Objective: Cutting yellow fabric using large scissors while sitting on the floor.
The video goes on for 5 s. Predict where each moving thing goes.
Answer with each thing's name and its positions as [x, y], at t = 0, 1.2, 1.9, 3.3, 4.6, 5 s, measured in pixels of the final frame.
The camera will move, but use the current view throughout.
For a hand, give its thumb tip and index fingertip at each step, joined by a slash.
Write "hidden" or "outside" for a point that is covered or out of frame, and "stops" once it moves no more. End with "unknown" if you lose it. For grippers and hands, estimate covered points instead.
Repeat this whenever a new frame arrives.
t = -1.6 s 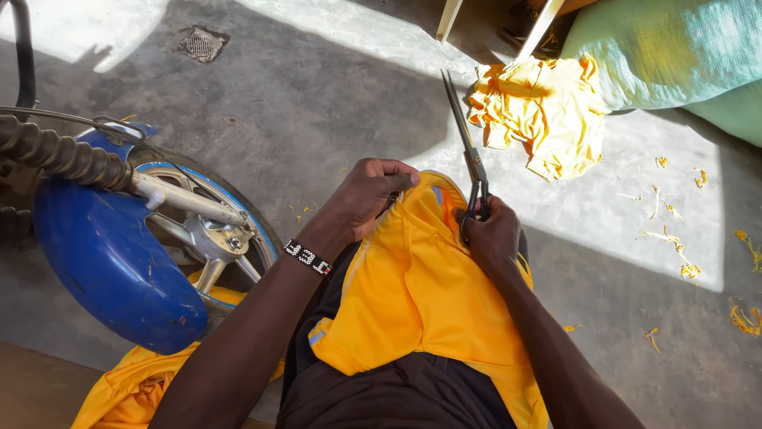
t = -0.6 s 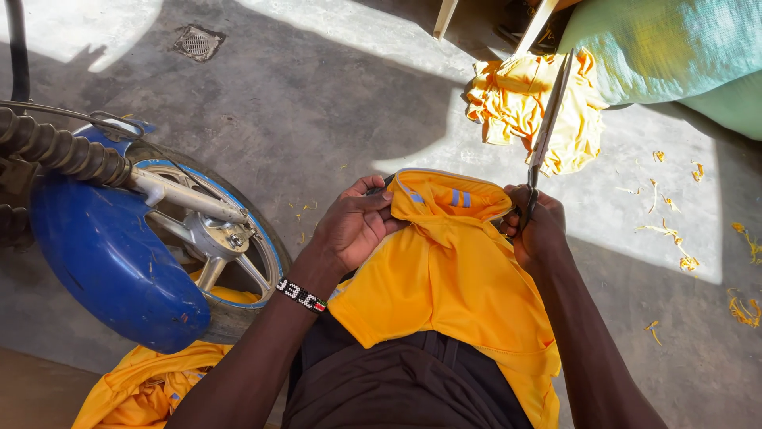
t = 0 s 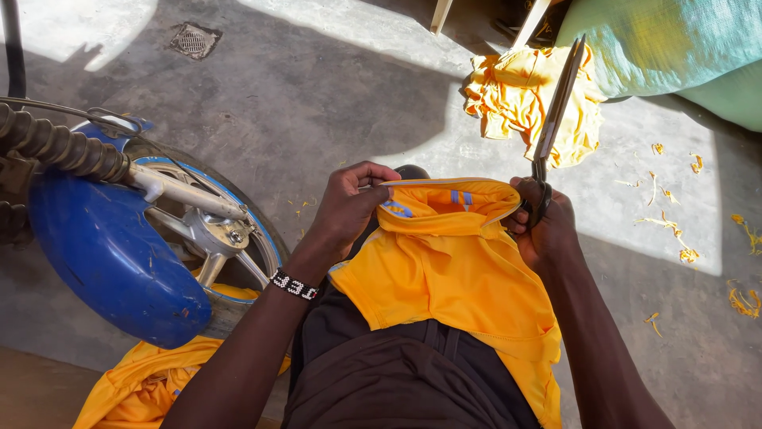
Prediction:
large black-handled scissors: [545, 145] [655, 192] [524, 214] [498, 279] [383, 199] [389, 203]
yellow garment with blue stripes: [452, 272] [520, 211] [434, 241] [434, 246] [439, 239] [438, 232]
left hand: [393, 190]/[399, 179] [552, 99]/[550, 72] [366, 226]/[382, 220] [389, 262]/[392, 266] [326, 239]/[331, 235] [351, 236]/[351, 255]
right hand: [512, 181]/[513, 186] [593, 249]/[622, 253] [512, 275]/[525, 271] [530, 322]/[563, 311] [381, 250]/[396, 253] [380, 253]/[399, 257]

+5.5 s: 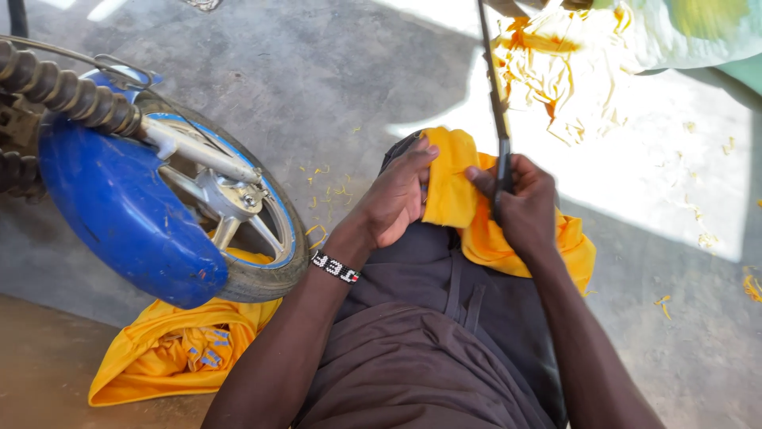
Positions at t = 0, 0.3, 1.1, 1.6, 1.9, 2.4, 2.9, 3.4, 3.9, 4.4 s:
large black-handled scissors: [500, 125] [454, 149] [453, 150] [453, 152] [451, 158] [514, 227] [493, 222] [478, 217] [505, 220] [502, 221]
yellow garment with blue stripes: [488, 209] [497, 205] [498, 208] [497, 205] [487, 198] [478, 203] [478, 203] [473, 198] [473, 202] [468, 203]
left hand: [442, 143]/[433, 137] [388, 196]/[387, 174] [402, 196]/[404, 200] [403, 193]/[408, 197] [401, 196]/[403, 197] [394, 190]/[399, 194] [396, 198]/[399, 200] [393, 201]/[398, 201] [392, 209]/[397, 209] [382, 204]/[388, 206]
right hand: [472, 170]/[491, 178] [430, 199]/[450, 208] [434, 201]/[453, 212] [432, 200]/[452, 211] [441, 219]/[468, 211] [545, 289]/[584, 269] [528, 273]/[560, 251] [543, 262]/[549, 246] [534, 275]/[575, 257] [536, 276]/[578, 257]

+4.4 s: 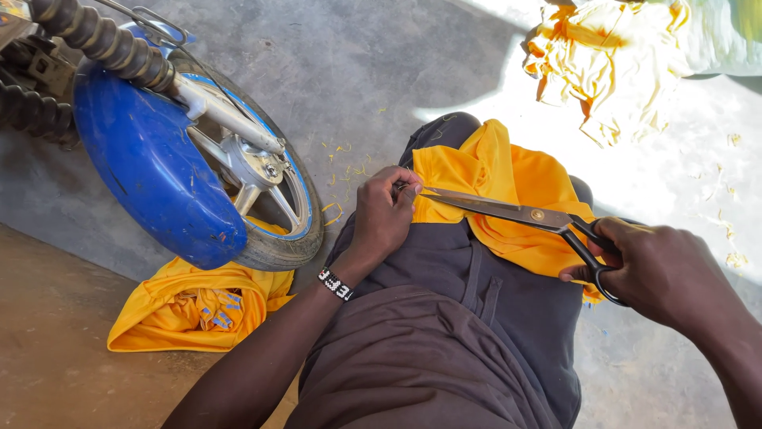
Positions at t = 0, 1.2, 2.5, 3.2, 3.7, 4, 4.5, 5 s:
large black-handled scissors: [536, 216] [528, 209] [538, 190] [444, 146] [476, 115] [502, 106] [490, 110] [474, 132]
yellow garment with blue stripes: [502, 194] [507, 193] [506, 199] [516, 195] [524, 190] [517, 194] stops
left hand: [413, 186]/[418, 188] [406, 190]/[416, 188] [358, 162]/[363, 160] [431, 200]/[424, 199] [438, 171]/[462, 132] [425, 165]/[440, 155] [454, 178]/[455, 162] [431, 159]/[434, 159]
right hand: [566, 276]/[613, 261] [561, 261]/[607, 247] [554, 255]/[606, 253] [423, 216]/[445, 210] [457, 188]/[476, 189] [469, 176]/[489, 177] [464, 180]/[475, 179] [460, 197]/[476, 197]

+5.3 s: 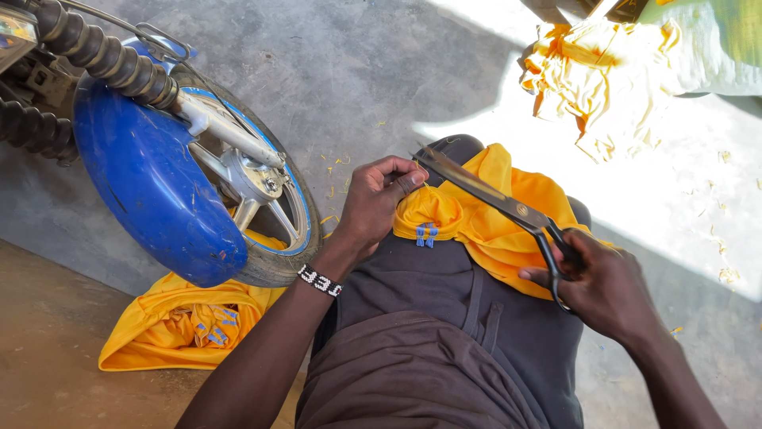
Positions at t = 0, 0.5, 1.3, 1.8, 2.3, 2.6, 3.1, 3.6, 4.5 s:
large black-handled scissors: [519, 211] [538, 232] [530, 226] [527, 211] [489, 214] [512, 221] [538, 229] [540, 229] [528, 233]
yellow garment with blue stripes: [494, 218] [508, 230] [501, 228] [500, 222] [502, 214] [497, 220] [499, 226] [497, 225] [498, 219]
left hand: [423, 175]/[425, 175] [445, 185]/[446, 184] [427, 187]/[429, 189] [413, 209]/[418, 200] [428, 213]/[428, 204] [417, 208]/[416, 203] [408, 197]/[412, 201] [412, 207]/[415, 183] [409, 197]/[413, 178]
right hand: [526, 275]/[567, 272] [563, 296]/[618, 289] [572, 284]/[612, 270] [539, 277]/[590, 276] [505, 276]/[535, 270] [529, 281]/[579, 281] [568, 290]/[620, 284] [570, 290]/[625, 282] [567, 291]/[586, 275]

